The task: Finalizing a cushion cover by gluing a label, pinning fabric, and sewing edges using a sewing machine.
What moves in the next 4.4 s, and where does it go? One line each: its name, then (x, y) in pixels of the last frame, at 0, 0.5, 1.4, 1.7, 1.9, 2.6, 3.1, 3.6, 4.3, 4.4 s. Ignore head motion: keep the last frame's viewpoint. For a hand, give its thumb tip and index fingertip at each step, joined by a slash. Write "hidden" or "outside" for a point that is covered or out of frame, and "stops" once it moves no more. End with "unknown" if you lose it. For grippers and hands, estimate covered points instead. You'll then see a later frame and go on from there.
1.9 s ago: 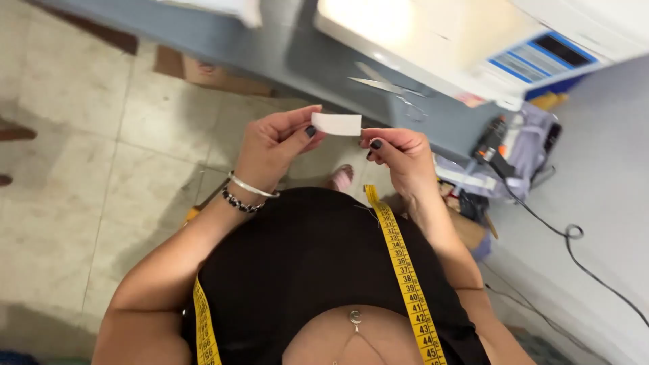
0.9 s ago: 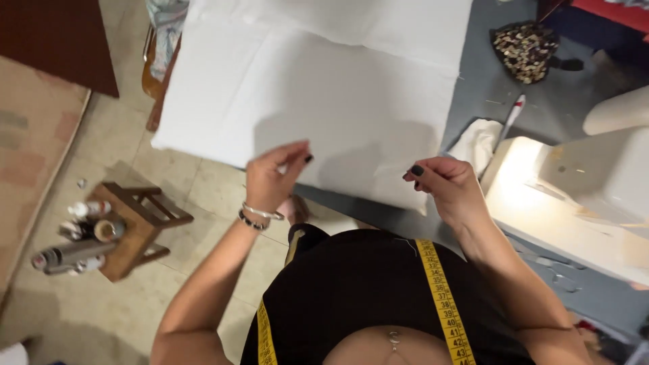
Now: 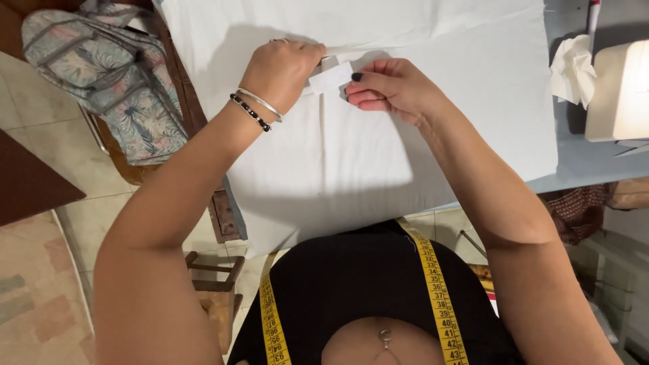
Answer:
white fabric cushion cover: (370, 106) (373, 111) (373, 118) (372, 120) (372, 121) (367, 123) (369, 119) (370, 110) (369, 92) (369, 88)
left hand: (283, 65)/(307, 69) (291, 63)/(308, 70) (312, 74)/(326, 66) (311, 77)/(325, 68) (309, 78)/(323, 70) (308, 77)/(323, 71) (307, 81)/(323, 70) (307, 76)/(319, 71) (311, 96)/(311, 87) (285, 104)/(301, 81)
right hand: (355, 78)/(355, 80) (349, 72)/(349, 76) (345, 73)/(347, 79) (346, 74)/(347, 84) (347, 72)/(347, 83) (347, 72)/(346, 84) (351, 67)/(343, 79) (334, 73)/(326, 56) (346, 49)/(336, 49) (344, 52)/(338, 50)

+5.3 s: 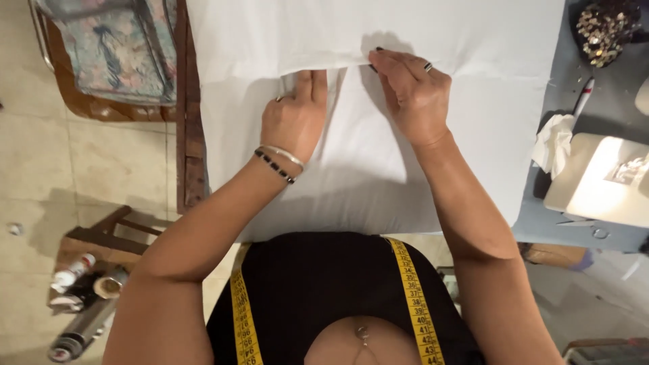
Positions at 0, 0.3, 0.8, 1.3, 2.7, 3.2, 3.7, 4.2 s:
left hand: (300, 97)/(316, 66) (292, 85)/(307, 85) (371, 162)/(367, 125) (347, 129)/(346, 81) (327, 81)/(331, 75) (309, 100)/(329, 80) (301, 87)/(311, 78) (248, 85)/(264, 64)
right hand: (381, 59)/(376, 55) (381, 62)/(378, 58) (372, 69)/(369, 66) (368, 73)/(365, 69) (359, 81)/(358, 73) (362, 92)/(353, 77) (329, 136)/(332, 70) (330, 132)/(333, 74)

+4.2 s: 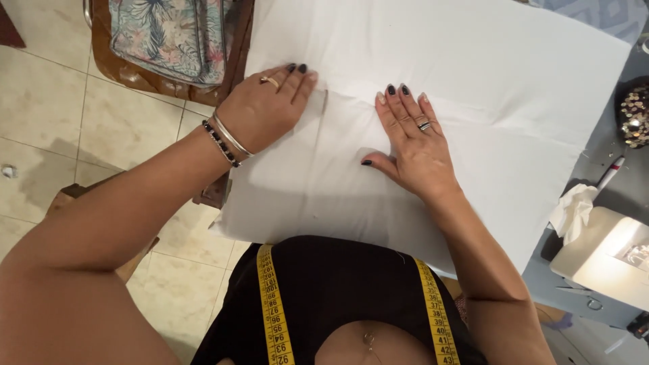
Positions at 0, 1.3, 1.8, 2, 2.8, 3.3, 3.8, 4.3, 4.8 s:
left hand: (292, 92)/(313, 75) (375, 164)/(391, 102) (376, 149)/(391, 103) (374, 149)/(391, 107) (372, 147)/(385, 109) (374, 146)/(374, 106) (361, 145)/(360, 119) (367, 111)/(375, 88) (361, 106)/(364, 87)
right hand: (362, 154)/(380, 100) (422, 147)/(476, 93) (482, 171)/(495, 129) (506, 163)/(537, 119) (384, 155)/(416, 90) (368, 157)/(381, 100) (370, 153)/(388, 96) (398, 129)/(400, 99) (392, 134)/(404, 104)

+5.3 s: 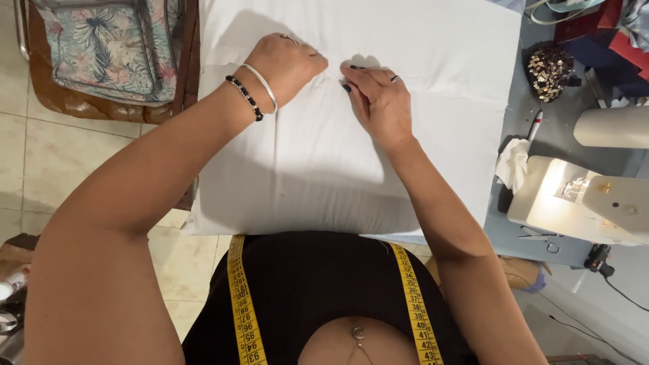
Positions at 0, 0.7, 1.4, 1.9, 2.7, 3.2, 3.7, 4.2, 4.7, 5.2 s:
small white label strip: hidden (333, 62) (345, 56) (342, 58) (351, 59) (344, 56) stops
left hand: (277, 70)/(298, 77) (284, 61)/(306, 70) (295, 53)/(314, 62) (319, 83)/(334, 65) (320, 61)/(316, 60) (305, 47)/(320, 54) (310, 50)/(327, 62) (316, 51)/(330, 58) (310, 49)/(323, 52) (318, 49)/(330, 54)
right hand: (353, 82)/(345, 71) (356, 67)/(344, 65) (366, 60)/(358, 53) (364, 58)/(357, 54) (380, 56)/(370, 38) (376, 56)/(369, 42) (325, 55)/(331, 67) (330, 61)/(332, 68) (335, 65)/(334, 75) (335, 64)/(334, 70)

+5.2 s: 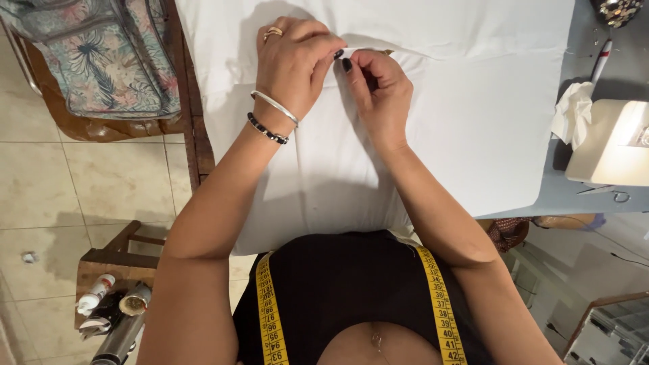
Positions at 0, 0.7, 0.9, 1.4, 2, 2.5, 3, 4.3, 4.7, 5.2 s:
small white label strip: (354, 49) (363, 49) (364, 47) (373, 48) (408, 72) (468, 90) (479, 106) (399, 81) (393, 76) (390, 78)
white fabric cushion cover: (375, 89) (378, 90) (379, 90) (381, 93) (383, 86) (385, 87) (393, 88) (388, 95) stops
right hand: (349, 63)/(348, 69) (357, 69)/(354, 74) (353, 75)/(348, 67) (354, 61)/(356, 72) (398, 85)/(397, 91) (449, 108)/(440, 111) (443, 115)/(440, 109) (386, 67)/(384, 74) (381, 66)/(377, 70) (382, 62)/(377, 65)

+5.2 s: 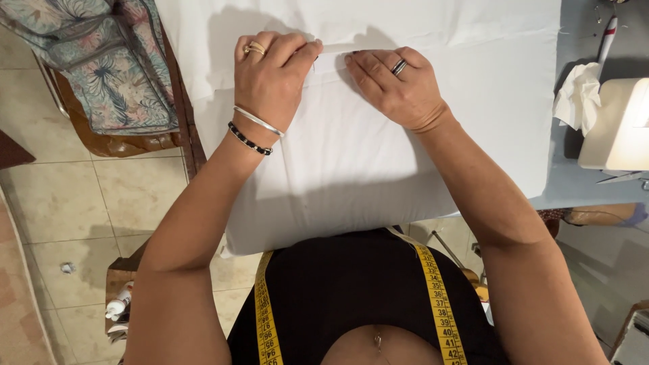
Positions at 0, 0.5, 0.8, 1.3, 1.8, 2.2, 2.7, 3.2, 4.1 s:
small white label strip: (331, 65) (341, 67) (338, 72) (349, 77) stops
left hand: (293, 44)/(317, 47) (343, 107)/(335, 73) (344, 110)/(331, 70) (335, 108)/(331, 74) (332, 107)/(327, 82) (328, 59)/(330, 39) (306, 34)/(325, 48) (299, 49)/(317, 52) (353, 100)/(344, 66)
right hand: (356, 58)/(350, 60) (352, 63)/(347, 62) (361, 66)/(348, 60) (366, 60)/(361, 46) (352, 39)/(348, 39) (354, 33)/(356, 41) (352, 36)/(353, 40) (351, 66)/(350, 33) (343, 33)/(344, 38)

